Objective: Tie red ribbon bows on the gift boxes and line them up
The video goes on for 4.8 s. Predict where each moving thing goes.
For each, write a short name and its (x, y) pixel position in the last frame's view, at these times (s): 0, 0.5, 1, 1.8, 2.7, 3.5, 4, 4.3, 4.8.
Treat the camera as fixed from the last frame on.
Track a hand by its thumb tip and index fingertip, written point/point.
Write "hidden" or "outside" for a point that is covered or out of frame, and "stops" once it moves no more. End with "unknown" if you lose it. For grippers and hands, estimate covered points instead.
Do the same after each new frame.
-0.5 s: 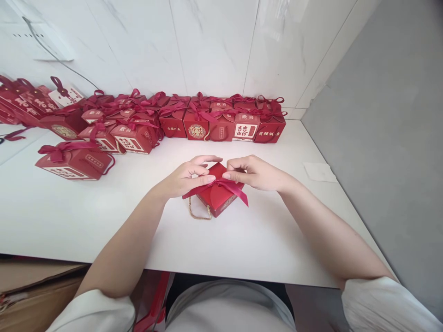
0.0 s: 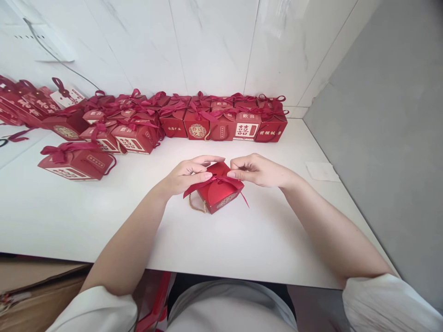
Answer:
red gift box: (217, 189) (218, 192) (222, 197) stops
red satin ribbon: (217, 179) (218, 178) (223, 183) (224, 186) (221, 182) (224, 179) (227, 184) stops
left hand: (212, 175)/(208, 188) (214, 168)/(215, 177) (226, 188)/(209, 191) (227, 190)/(218, 192) (215, 171)/(215, 179) (222, 171)/(218, 168) (232, 188)/(231, 175) (231, 187)/(228, 173) (225, 182)/(222, 180)
right hand: (229, 176)/(247, 176) (228, 179)/(243, 183) (227, 157)/(228, 176) (228, 179)/(239, 185) (226, 170)/(239, 178) (230, 157)/(237, 179) (225, 164)/(233, 177) (234, 152)/(232, 157) (247, 189)/(247, 190)

